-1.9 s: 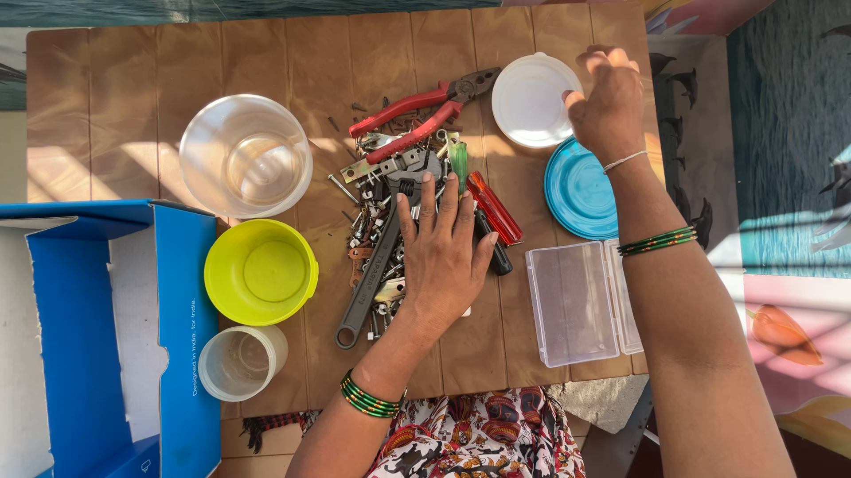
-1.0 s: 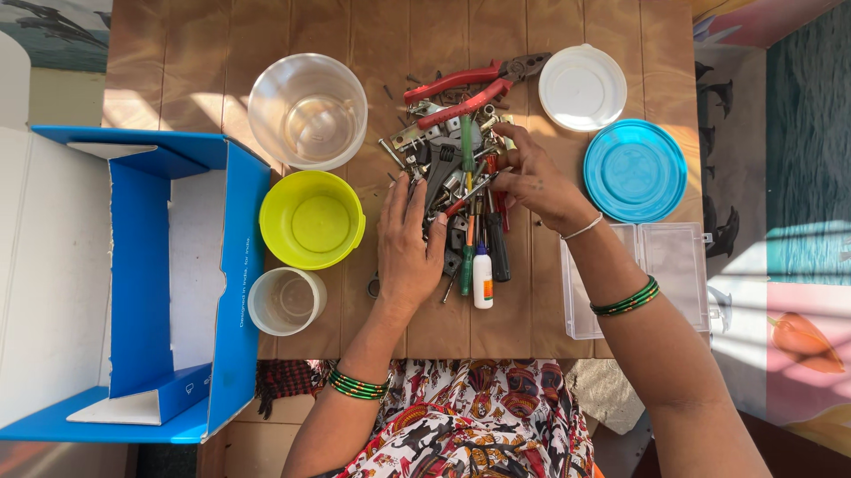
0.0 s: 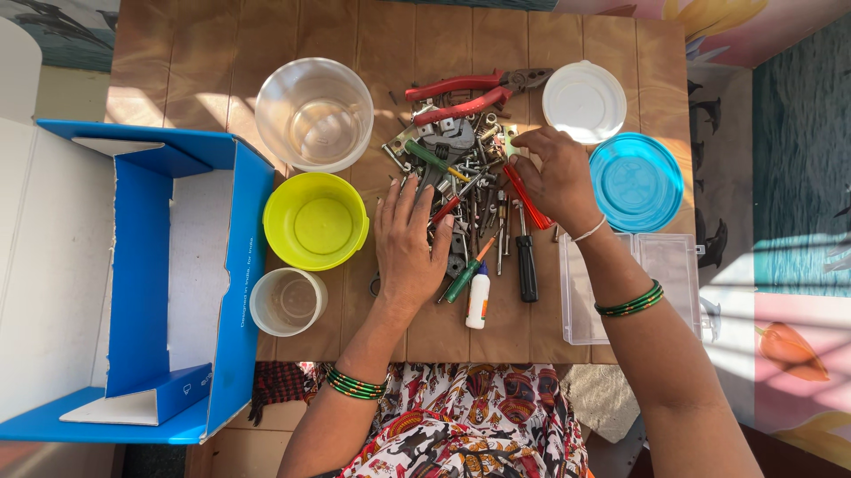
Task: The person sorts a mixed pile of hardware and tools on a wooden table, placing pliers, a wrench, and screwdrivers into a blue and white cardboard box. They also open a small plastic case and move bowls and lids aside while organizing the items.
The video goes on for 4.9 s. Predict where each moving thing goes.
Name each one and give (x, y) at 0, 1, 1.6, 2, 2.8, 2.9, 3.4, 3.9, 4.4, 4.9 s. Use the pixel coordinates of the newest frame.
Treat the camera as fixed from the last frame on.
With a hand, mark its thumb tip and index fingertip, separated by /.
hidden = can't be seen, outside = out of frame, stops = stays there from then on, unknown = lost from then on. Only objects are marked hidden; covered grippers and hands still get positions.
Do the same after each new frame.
red-handled pliers: (483, 90) (482, 52) (375, 162) (271, 203) (104, 275) (112, 278) (123, 286) (146, 266) stops
blue cardboard divider: (140, 272) (140, 272) (140, 272) (140, 272) (139, 230) (139, 227) (144, 309) (152, 296) (204, 292) (193, 289)
translucent red-handled screwdriver: (527, 197) (510, 177) stops
left hand: (449, 218)/(428, 187) (431, 204)/(404, 169) (293, 291)/(261, 252) (138, 338)/(94, 317) (146, 353)/(141, 318) (143, 358)/(138, 321) (120, 367)/(101, 325) (102, 368)/(81, 344) (162, 384)/(155, 347) (136, 369)/(126, 359)
right hand: (514, 158)/(514, 143) (478, 85)/(471, 72) (401, 209)/(358, 197) (287, 258)/(226, 258) (98, 318)/(103, 313) (101, 316)/(113, 312) (89, 299)/(86, 299) (145, 241)/(83, 242) (198, 227)/(176, 235) (186, 224)/(150, 227)

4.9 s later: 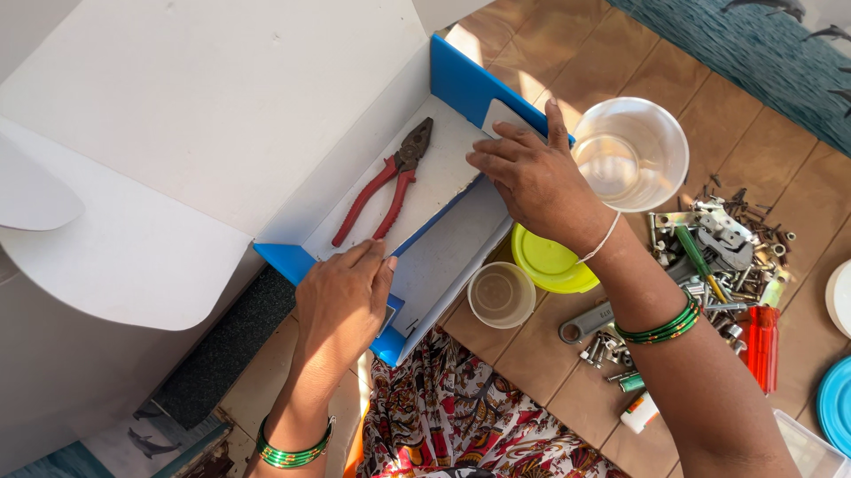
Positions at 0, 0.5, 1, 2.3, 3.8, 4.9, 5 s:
adjustable wrench: (678, 272) (678, 272) (678, 272) (677, 292) (707, 309) (822, 408) (801, 408)
blue cardboard divider: (433, 220) (449, 197) stops
left hand: (390, 260)/(380, 243) (438, 252)/(416, 206) (585, 314)/(580, 262) (645, 324)/(641, 295) (666, 355)/(666, 357) (689, 303)/(691, 308) (692, 299)/(692, 303)
right hand: (497, 178)/(473, 161) (561, 225)/(562, 192) (706, 294)/(724, 269) (766, 349)/(774, 334) (763, 352)/(767, 336) (827, 425)/(791, 431) (808, 426)/(771, 432)

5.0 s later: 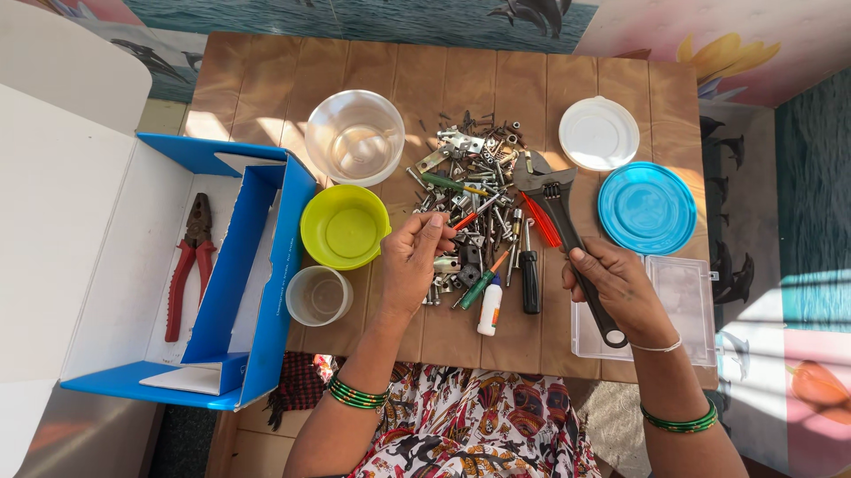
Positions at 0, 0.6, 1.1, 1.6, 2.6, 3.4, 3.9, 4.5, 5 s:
adjustable wrench: (569, 239) (530, 259) (501, 249) (508, 240) (532, 223) (527, 231) (550, 229) (567, 170) (569, 188)
left hand: (436, 219)/(449, 219) (476, 214)/(478, 195) (414, 178)/(453, 168) (486, 214)/(470, 186) (519, 181)/(521, 176) (415, 128)/(489, 180) (472, 125)/(498, 173) (559, 189)/(569, 206) (555, 208)/(539, 231)
right hand: (576, 249)/(566, 270) (545, 276)/(540, 295) (536, 278)/(550, 300) (538, 275)/(541, 300) (553, 263)/(549, 284) (558, 264)/(554, 285) (545, 215)/(529, 195) (609, 131)/(587, 129) (607, 176)/(611, 148)

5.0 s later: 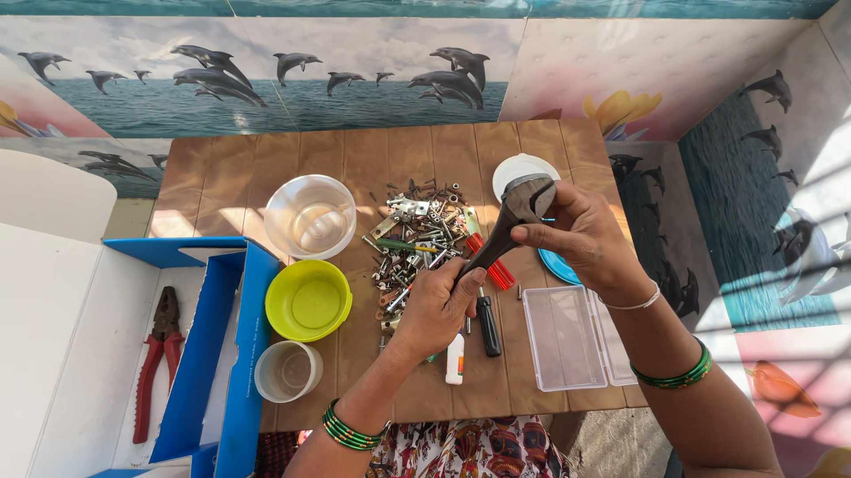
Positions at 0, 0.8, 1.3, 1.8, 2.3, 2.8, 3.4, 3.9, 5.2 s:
adjustable wrench: (492, 250) (484, 254) (486, 253) (482, 243) (498, 243) (496, 239) (472, 240) (445, 262) (98, 403)
left hand: (482, 271)/(476, 291) (476, 277)/(465, 297) (470, 275)/(456, 282) (472, 270)/(461, 240) (495, 266)/(479, 236) (495, 266)/(479, 235) (462, 254)/(476, 275) (428, 270)/(461, 286) (184, 429)/(179, 420)
right hand: (521, 236)/(520, 210) (508, 242)/(515, 179) (514, 246)/(516, 193) (532, 231)/(529, 178) (568, 223)/(517, 195) (560, 212)/(513, 193) (509, 202)/(498, 184) (456, 257)/(423, 234) (89, 395)/(41, 408)

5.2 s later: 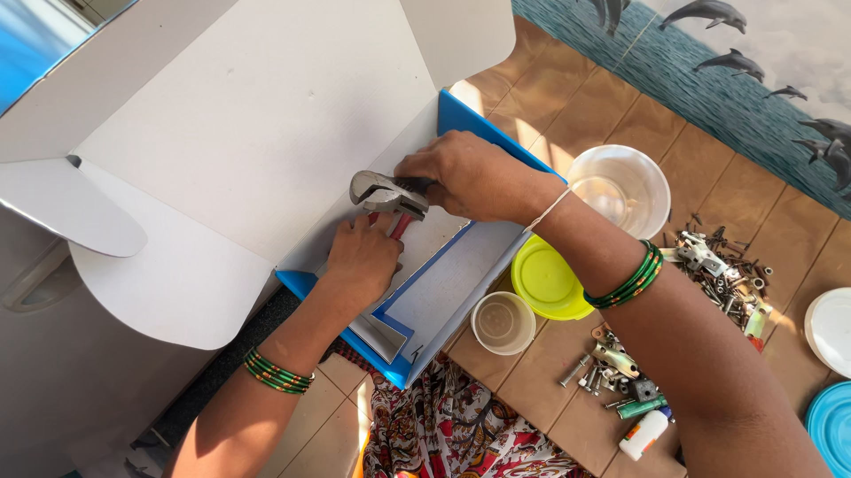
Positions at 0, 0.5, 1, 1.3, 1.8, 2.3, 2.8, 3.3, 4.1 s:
adjustable wrench: (388, 202) (412, 150) (427, 221) (423, 219) (400, 203) (401, 201) (390, 202) (392, 203) (405, 199)
left hand: (395, 268)/(392, 257) (399, 203)/(383, 173) (412, 251)/(404, 232) (408, 249)/(397, 241) (388, 238)/(374, 189) (368, 248)/(374, 204) (361, 242)/(359, 219) (395, 248)/(365, 208) (422, 226)/(394, 194)
right hand: (426, 200)/(394, 180) (426, 138)/(421, 116) (481, 166)/(480, 165) (472, 178)/(469, 174) (460, 186)/(454, 175) (462, 184)/(456, 177) (457, 194)/(452, 181) (458, 197)/(453, 181) (516, 193)/(519, 168)

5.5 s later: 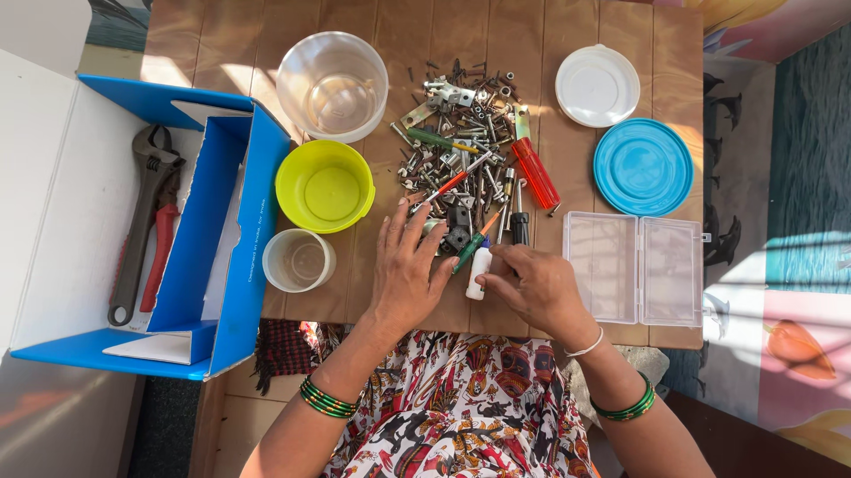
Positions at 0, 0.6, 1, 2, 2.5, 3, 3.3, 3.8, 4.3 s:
small white glue bottle: (480, 270) (504, 261) (468, 183) (297, 118) (225, 90) stops
left hand: (453, 259)/(441, 225) (446, 266)/(433, 231) (413, 237)/(397, 202) (337, 188)/(299, 157) (349, 197)/(321, 168) (423, 233)/(407, 202) (431, 237)/(419, 206) (451, 255)/(440, 224) (457, 253)/(446, 231)
right hand: (483, 280)/(495, 251) (501, 260)/(508, 215) (467, 187)/(468, 166) (265, 110)/(243, 98) (298, 107)/(290, 74) (464, 203)/(465, 183) (481, 214)/(483, 201) (486, 235)/(487, 223) (487, 245)/(472, 233)

